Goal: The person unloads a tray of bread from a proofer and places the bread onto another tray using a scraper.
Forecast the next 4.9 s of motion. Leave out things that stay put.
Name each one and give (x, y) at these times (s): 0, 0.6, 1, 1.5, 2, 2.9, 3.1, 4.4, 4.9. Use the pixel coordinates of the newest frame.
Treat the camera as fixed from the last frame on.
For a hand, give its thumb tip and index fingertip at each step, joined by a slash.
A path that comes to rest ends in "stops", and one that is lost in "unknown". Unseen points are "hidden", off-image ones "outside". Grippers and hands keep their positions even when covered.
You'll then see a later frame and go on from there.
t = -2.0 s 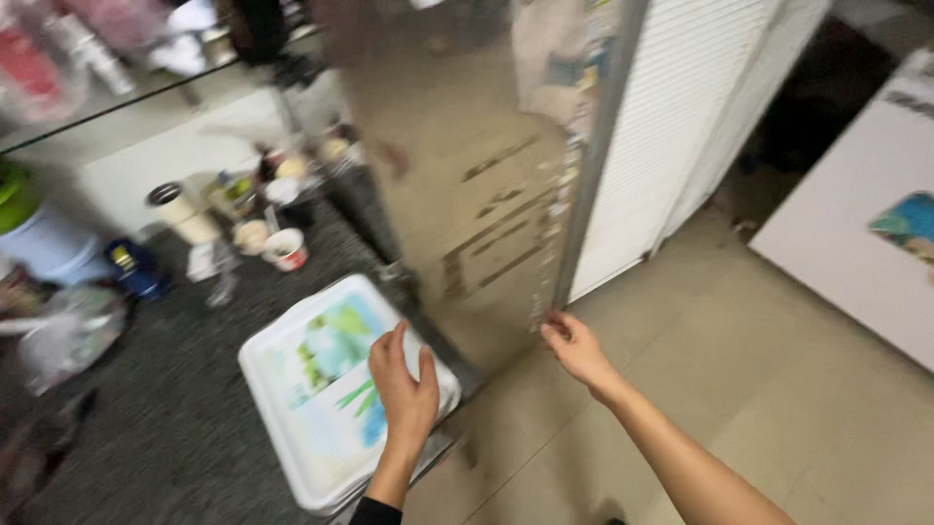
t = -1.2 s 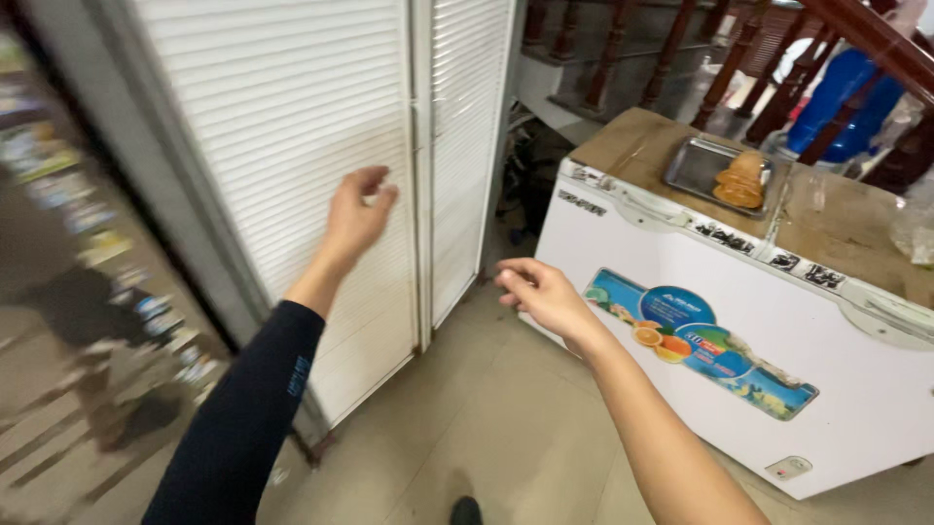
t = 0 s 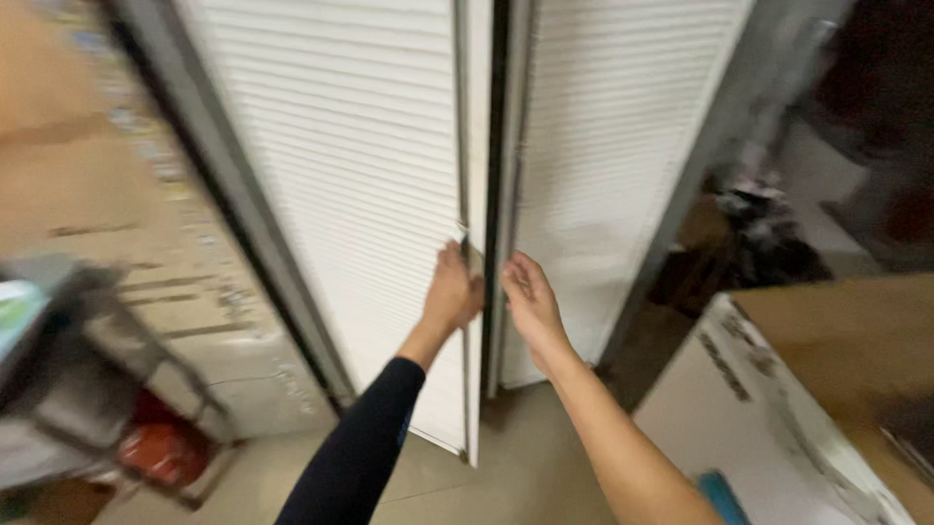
white slatted proofer door: (365, 182) (185, 288) (95, 285) (86, 296) stops
perforated baguette baking tray: hidden (370, 229) (370, 229) (370, 229) (370, 229) (372, 248) (373, 259) (377, 304) (390, 370)
golden bread roll: hidden (423, 212) (423, 212) (423, 212) (423, 212) (430, 228) (438, 253) (464, 354) (506, 430)
pale bread roll: hidden (395, 217) (395, 217) (395, 217) (395, 217) (403, 237) (408, 266) (428, 370) (459, 445)
pale bread roll: hidden (368, 219) (368, 219) (368, 219) (368, 219) (373, 239) (374, 269) (386, 375) (407, 455)
left hand: (478, 277)/(453, 240) (157, 390)/(129, 358) (54, 407)/outside (252, 308)/(225, 292) (355, 265)/(356, 284) (362, 267)/(355, 271) (357, 299)/(353, 300) (265, 367)/(276, 388) (249, 466)/(262, 492)
right hand: (509, 274)/(515, 259) (292, 390)/(294, 367) (321, 348)/(317, 333) (406, 240)/(397, 239) (433, 228)/(426, 230) (463, 260)/(469, 258) (477, 279)/(483, 288) (496, 336)/(483, 359) (535, 387)/(530, 407)

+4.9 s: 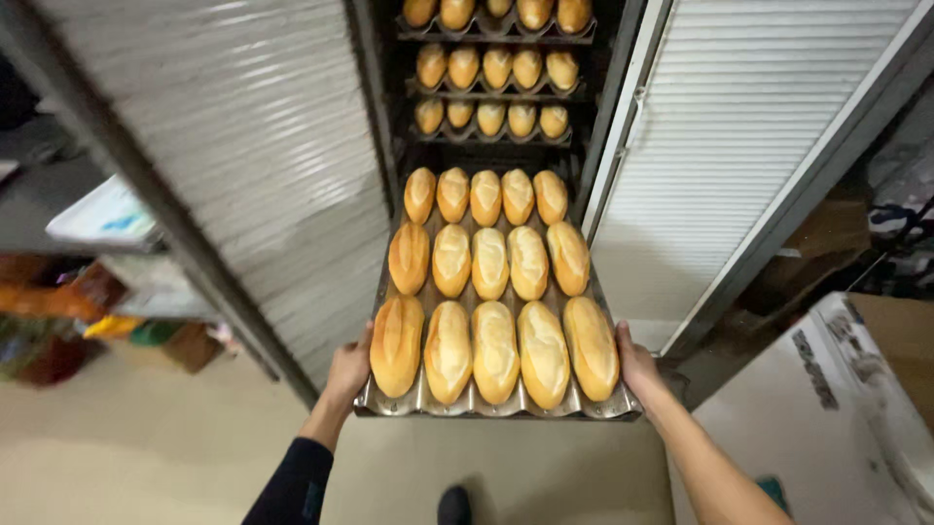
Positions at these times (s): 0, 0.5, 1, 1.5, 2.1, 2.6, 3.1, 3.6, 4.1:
perforated baguette baking tray: (492, 277) (448, 370) outside outside outside outside outside outside outside
golden bread roll: (591, 347) (593, 458) outside outside outside outside outside outside outside
pale bread roll: (543, 353) (535, 467) outside outside outside outside outside outside outside
pale bread roll: (495, 351) (472, 474) outside outside outside outside outside outside outside
left hand: (370, 324)/(373, 353) (294, 472)/(316, 501) outside outside outside outside outside outside outside
right hand: (623, 324)/(611, 348) (616, 401)/(586, 400) (378, 479)/(379, 485) (42, 510)/(90, 519) outside outside/(36, 330) (17, 263)/(41, 292) outside/(8, 280) outside

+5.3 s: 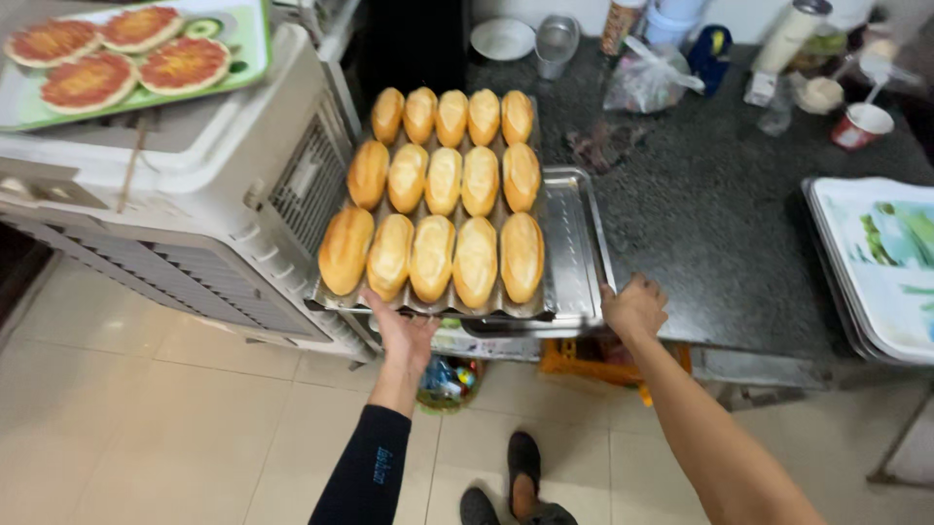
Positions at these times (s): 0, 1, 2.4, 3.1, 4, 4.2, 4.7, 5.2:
perforated baguette baking tray: (442, 193) (413, 207) (438, 192) stops
stainless steel tray: (562, 251) (625, 258) (622, 243) stops
golden bread roll: (521, 257) (482, 276) (480, 279) (555, 192) (559, 216) (565, 211) (601, 213) (597, 213)
pale bread roll: (476, 261) (438, 281) (442, 271) (448, 258) (442, 248) (450, 231) (573, 191) (578, 181)
pale bread roll: (432, 258) (398, 277) (414, 266) stops
left hand: (360, 293)/(391, 292) (338, 305)/(364, 300) (422, 263)/(411, 249) (455, 278)/(433, 239) (449, 266)/(422, 234) (458, 254)/(427, 219) (584, 187)/(564, 170) (561, 187)/(544, 168)
right hand: (604, 289)/(636, 278) (701, 326)/(710, 329) (504, 285)/(463, 261) (548, 201)/(555, 191) (550, 210)/(558, 213) (557, 202)/(572, 204) (597, 201)/(619, 200) (608, 198)/(623, 198)

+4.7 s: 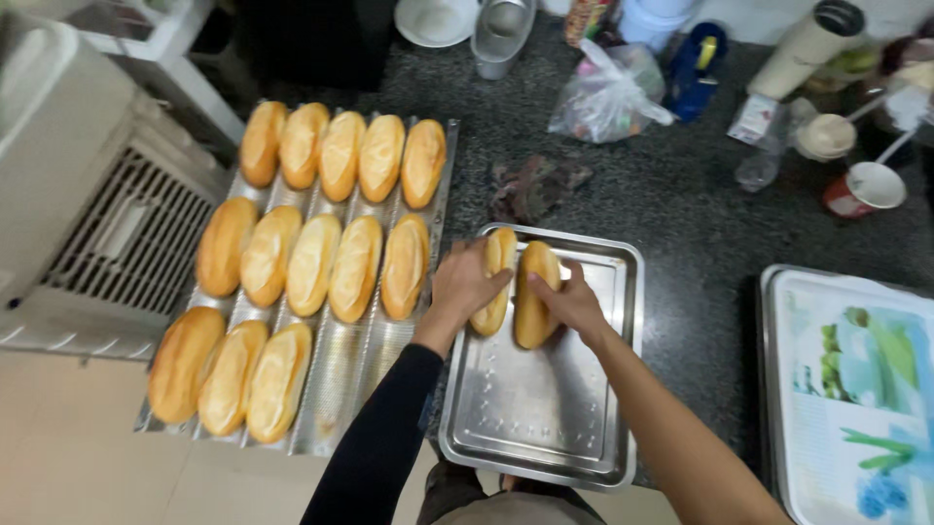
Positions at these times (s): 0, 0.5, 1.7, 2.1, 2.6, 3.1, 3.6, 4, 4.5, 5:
golden bread roll: (536, 295) (533, 288) (530, 315) stops
pale bread roll: (493, 280) (494, 283) (490, 312) stops
left hand: (510, 273)/(490, 239) (474, 281)/(457, 249) (217, 376)/(159, 358) (258, 377)/(203, 333) (254, 363)/(205, 321) (331, 342)/(313, 311) (452, 447)/(417, 424) (474, 454)/(450, 430) (502, 484)/(495, 447) (480, 486)/(472, 469)
right hand: (532, 276)/(567, 262) (550, 266)/(572, 259) (270, 416)/(253, 367) (313, 340)/(314, 315) (342, 312)/(344, 294) (458, 279)/(460, 259) (589, 411)/(597, 373) (610, 495)/(639, 410) (583, 507)/(617, 434) (580, 518)/(617, 443)

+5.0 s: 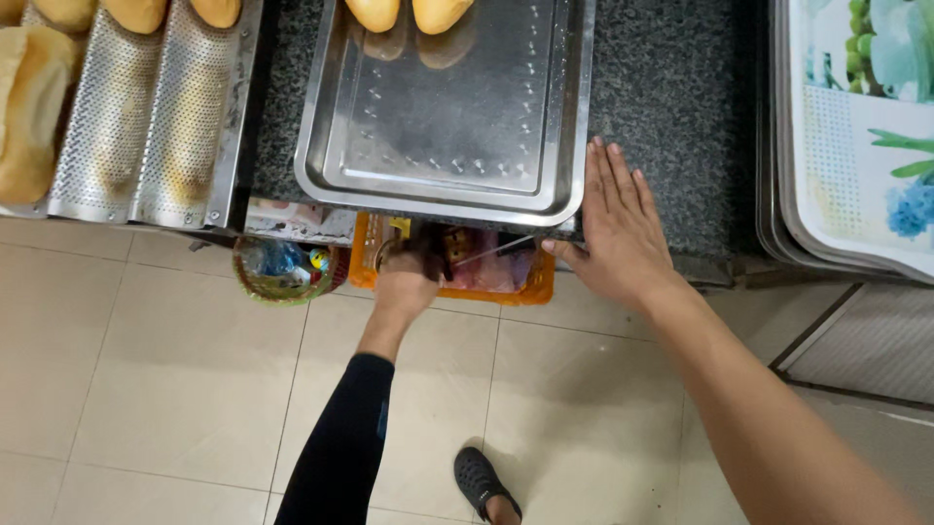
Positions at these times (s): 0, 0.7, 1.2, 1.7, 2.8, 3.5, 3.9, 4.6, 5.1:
pale bread roll: (26, 114) (26, 114) (26, 114) (26, 114) (26, 114) (133, 77) (111, 66) (107, 72) (152, 41)
yellow-handled metal scraper: hidden hidden hidden hidden (268, 259) outside outside outside outside
left hand: (435, 269)/(426, 257) (416, 254)/(401, 219) (414, 263)/(410, 258) (409, 257)/(403, 256) (183, 445)/(125, 340) outside outside (3, 34)/(3, 44) outside
right hand: (545, 246)/(597, 147) (553, 245)/(603, 145) (569, 244)/(618, 148) (568, 237)/(617, 141) (364, 171)/(352, 170) (133, 76)/(209, 10) (138, 95)/outside (128, 95)/(215, 12) (179, 54)/outside

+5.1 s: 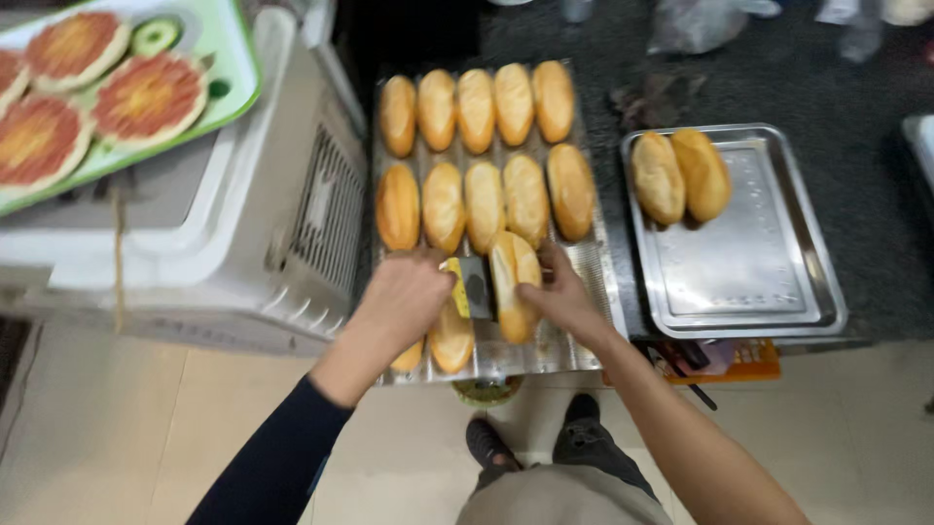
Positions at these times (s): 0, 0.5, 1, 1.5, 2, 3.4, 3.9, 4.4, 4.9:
pale bread roll: (515, 286) (710, 187) (702, 185) (753, 170) stops
yellow-handled metal scraper: (461, 286) (551, 177) (579, 172) (424, 233) (405, 304) (470, 294) (445, 274) (417, 252) (386, 229)
left hand: (437, 290)/(434, 288) (528, 204)/(529, 177) (561, 198)/(558, 171) (391, 248)/(392, 241) (379, 304)/(373, 305) (453, 284)/(445, 284) (466, 290)/(461, 283) (496, 304)/(487, 290) (362, 241)/(360, 242)
right hand: (522, 288)/(540, 239) (716, 183)/(756, 154) (706, 175)/(742, 151) (482, 253)/(483, 234) (428, 321)/(462, 251) (512, 302)/(504, 258) (498, 306)/(493, 269) (506, 303)/(499, 262) (446, 275)/(474, 241)

